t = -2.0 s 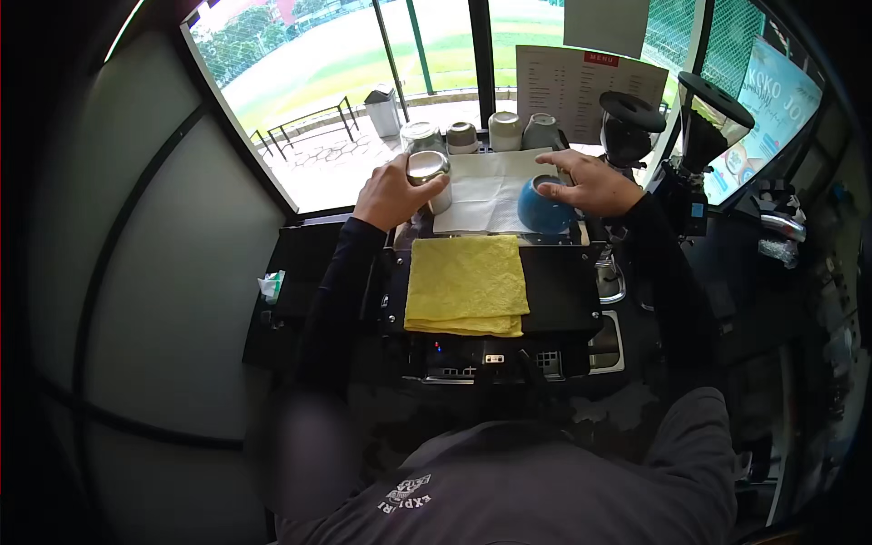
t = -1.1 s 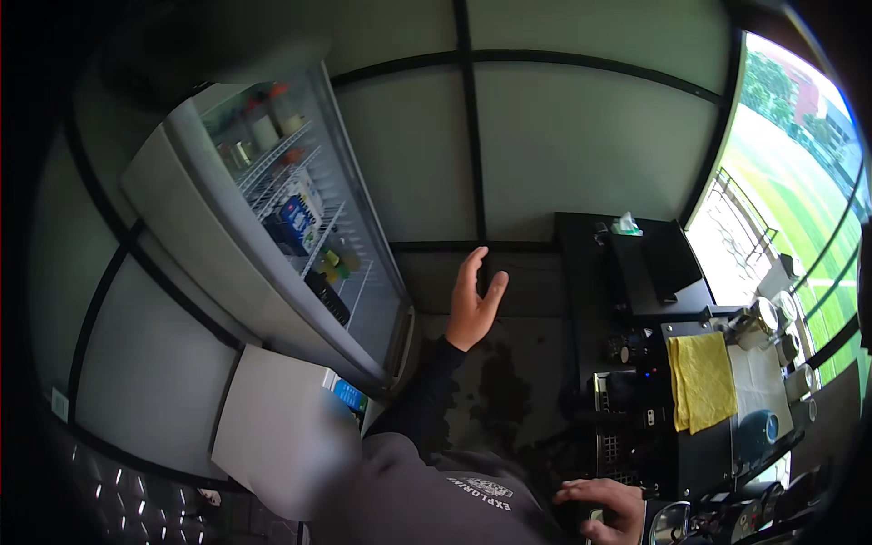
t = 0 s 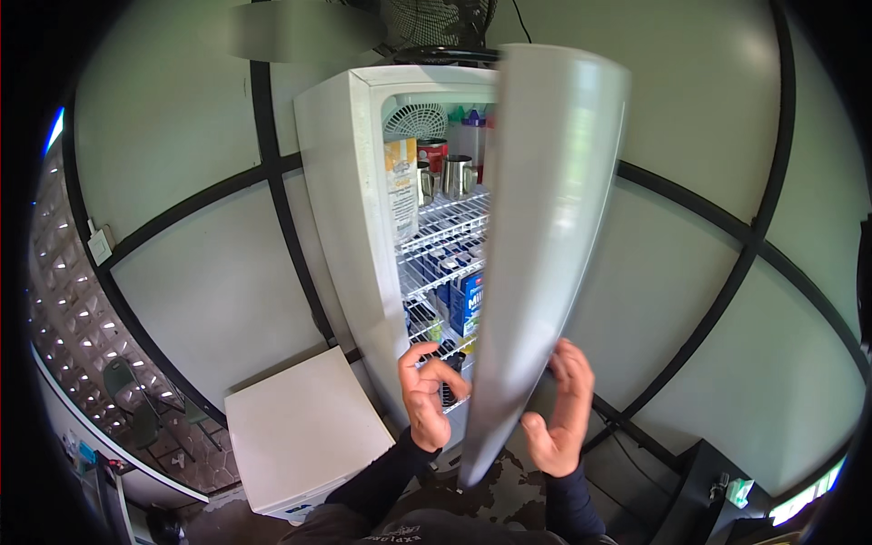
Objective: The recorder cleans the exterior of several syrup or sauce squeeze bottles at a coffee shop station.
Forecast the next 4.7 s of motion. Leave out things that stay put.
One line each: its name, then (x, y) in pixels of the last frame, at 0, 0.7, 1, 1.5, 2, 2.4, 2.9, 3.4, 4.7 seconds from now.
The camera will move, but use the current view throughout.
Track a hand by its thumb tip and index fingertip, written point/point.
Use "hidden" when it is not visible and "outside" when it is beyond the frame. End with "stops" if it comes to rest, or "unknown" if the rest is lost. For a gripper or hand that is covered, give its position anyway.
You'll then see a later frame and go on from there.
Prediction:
red-capped squeeze bottle: (499, 157) (493, 154) (510, 163) (586, 200) (590, 233) (580, 276) (618, 378) (584, 370) hidden
glass fridge door: (538, 252) (700, 273) (688, 269) (671, 261) (667, 263) (666, 270) (664, 296) stops
left hand: (408, 398)/(436, 343) (501, 145)/(468, 128) (511, 165)/(490, 144) (559, 203)/(541, 179) (571, 260)/(526, 220) (563, 252)/(547, 234) (630, 413)/(615, 354) (503, 402)/(499, 352) (578, 379)/(614, 391)
right hand: (516, 416)/(563, 355) (739, 366)/(761, 336) (747, 356)/(760, 326) (747, 362)/(756, 323) (752, 355)/(755, 317) (751, 362)/(759, 324) (592, 415)/(594, 368) (574, 380)/(573, 361) unknown

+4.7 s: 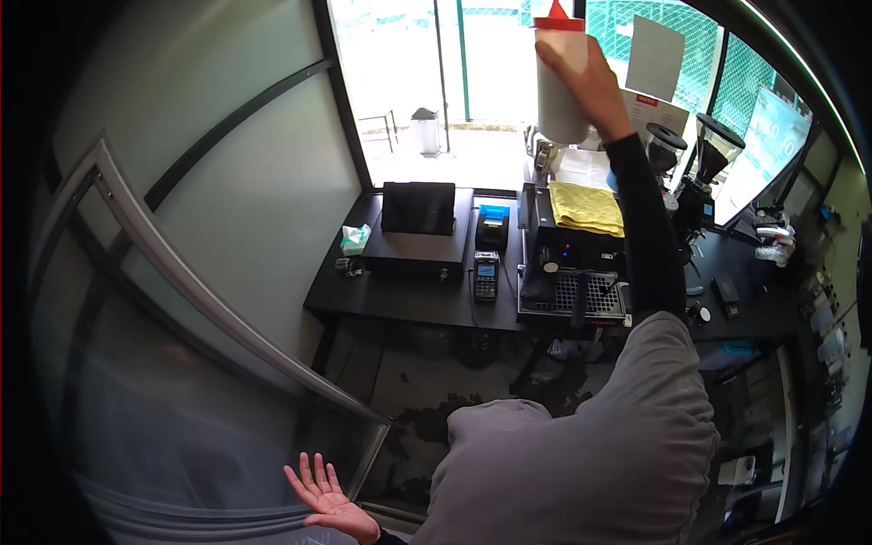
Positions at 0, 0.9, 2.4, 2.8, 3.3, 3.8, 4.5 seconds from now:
red-capped squeeze bottle: (561, 76) (578, 130) hidden hidden hidden hidden hidden
left hand: (298, 522)/(286, 464) (430, 392)/(418, 342) (482, 325)/(493, 330) (424, 529)/(425, 485) outside outside outside
right hand: (540, 52)/(567, 40) (561, 122)/(568, 111) (521, 139)/(496, 116) (256, 494)/(214, 490) unknown

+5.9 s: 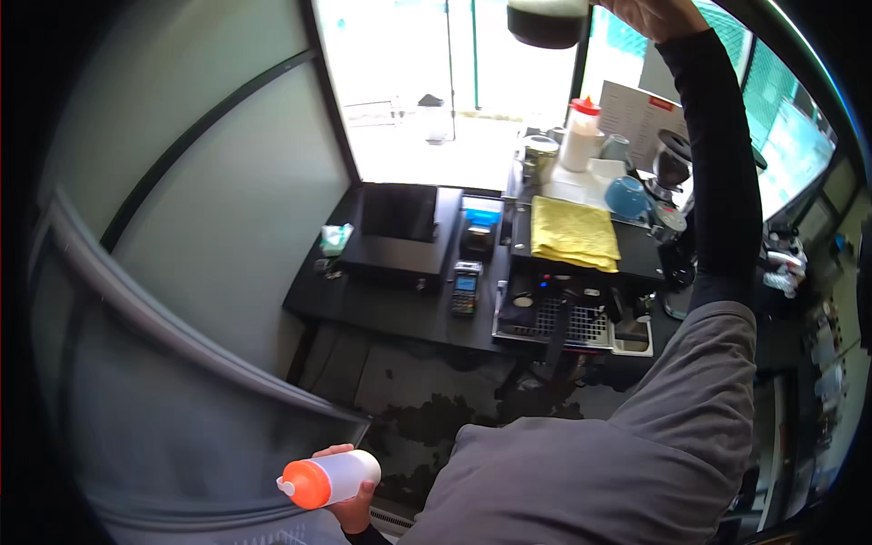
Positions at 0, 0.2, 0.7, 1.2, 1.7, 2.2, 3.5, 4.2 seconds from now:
orange-capped squeeze bottle: (331, 478) (400, 429) (461, 358) (563, 144) (579, 143) stops
blue-capped squeeze bottle: (548, 22) (650, 78) (618, 135) (610, 142) stops
blue ceramic cup: (627, 198) (627, 198) (627, 198) (627, 198) (627, 198) (627, 198) (679, 457) (726, 504)
left hand: (377, 477)/(336, 450) (446, 433)/(407, 404) (503, 382)/(456, 337) (593, 185)/(540, 158) (592, 167)/(562, 145) (589, 160)/(549, 119) (646, 403)/(631, 423) (742, 456)/(728, 469)
right hand: outside (639, 41)/(632, 34) (609, 129)/(630, 112) (609, 142)/(626, 125) (646, 205)/(643, 178) (644, 198)/(642, 167) (691, 470)/(675, 446) (740, 512)/(728, 498)

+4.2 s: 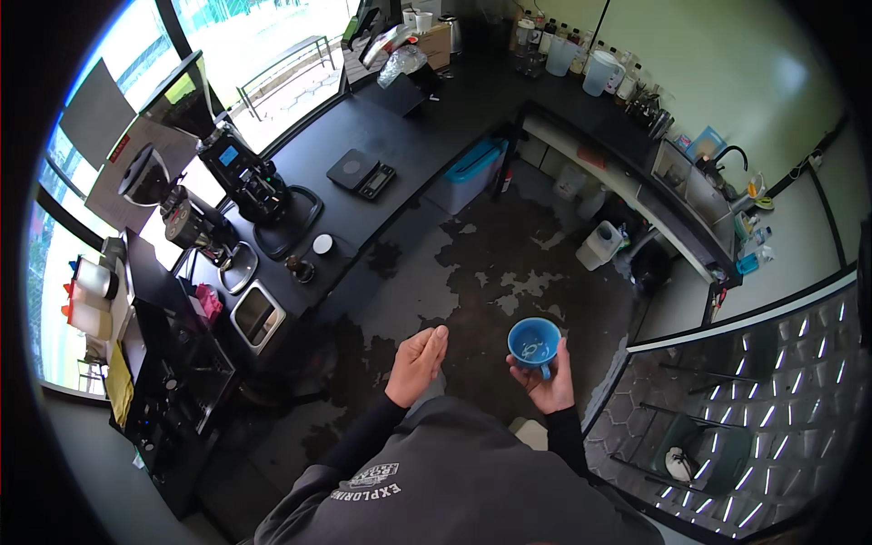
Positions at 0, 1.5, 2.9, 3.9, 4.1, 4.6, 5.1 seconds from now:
blue ceramic cup: (534, 343) (552, 87) hidden hidden hidden hidden hidden
left hand: (441, 327)/(437, 357) (458, 99)/(452, 108) (460, 297)/(434, 306) (401, 496)/(412, 507) (376, 530)/(385, 539) outside outside
right hand: (566, 338)/(530, 336) (553, 82)/(561, 94) (464, 239)/(431, 280) (303, 485)/(307, 490) (304, 518)/(307, 522) outside unknown

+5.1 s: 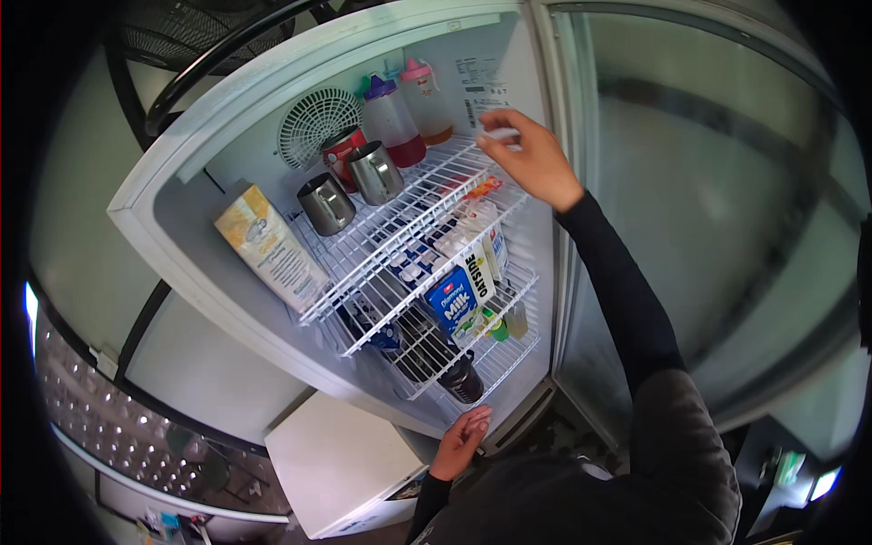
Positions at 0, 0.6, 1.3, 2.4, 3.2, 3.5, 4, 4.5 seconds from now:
pink-capped squeeze bottle: (426, 102) (423, 110) (474, 248) (416, 425) (422, 433) (459, 420) (559, 473) outside
green-capped squeeze bottle: (365, 93) (365, 93) (365, 93) (365, 93) (411, 100) (589, 146) hidden hidden
purple-capped squeeze bottle: (392, 123) (392, 123) (392, 123) (419, 108) (363, 133) (363, 133) hidden hidden
left hand: (483, 429)/(485, 411) (484, 410)/(479, 396) (492, 383)/(488, 311) (454, 451)/(429, 428) (451, 469)/(427, 435) (464, 463)/(461, 423) (524, 529)/(561, 485) outside
right hand: (480, 147)/(484, 124) (400, 96)/(422, 67) (453, 196)/(420, 148) (400, 94)/(425, 64) (411, 100)/(447, 74) (637, 105)/(630, 95) unknown

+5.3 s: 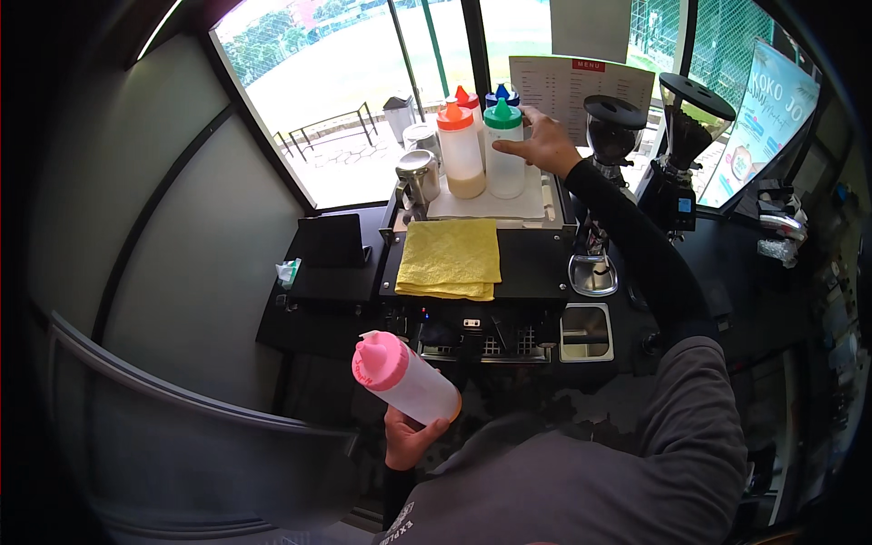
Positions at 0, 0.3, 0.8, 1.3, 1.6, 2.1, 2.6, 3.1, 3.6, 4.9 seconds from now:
pink-capped squeeze bottle: (406, 380) (403, 347) (515, 144) (482, 169) (511, 151) (545, 155) (570, 148) (538, 165) stops
left hand: (447, 421)/(424, 376) (445, 401)/(421, 352) (446, 349)/(415, 267) (359, 399)/(386, 354) (352, 398)/(387, 358) (347, 373)/(376, 334) (367, 154)/(369, 132) (437, 112)/(445, 91) (454, 131)/(476, 95) (428, 89)/(435, 82)
right hand: (493, 144)/(517, 109) (495, 223)/(484, 160) (506, 175)/(532, 124) (477, 187)/(500, 151) (510, 161)/(533, 135) (545, 160)/(566, 136) (579, 142)/(590, 115) (536, 187)/(551, 146) (531, 134)/(517, 112) (529, 81)/(535, 85)

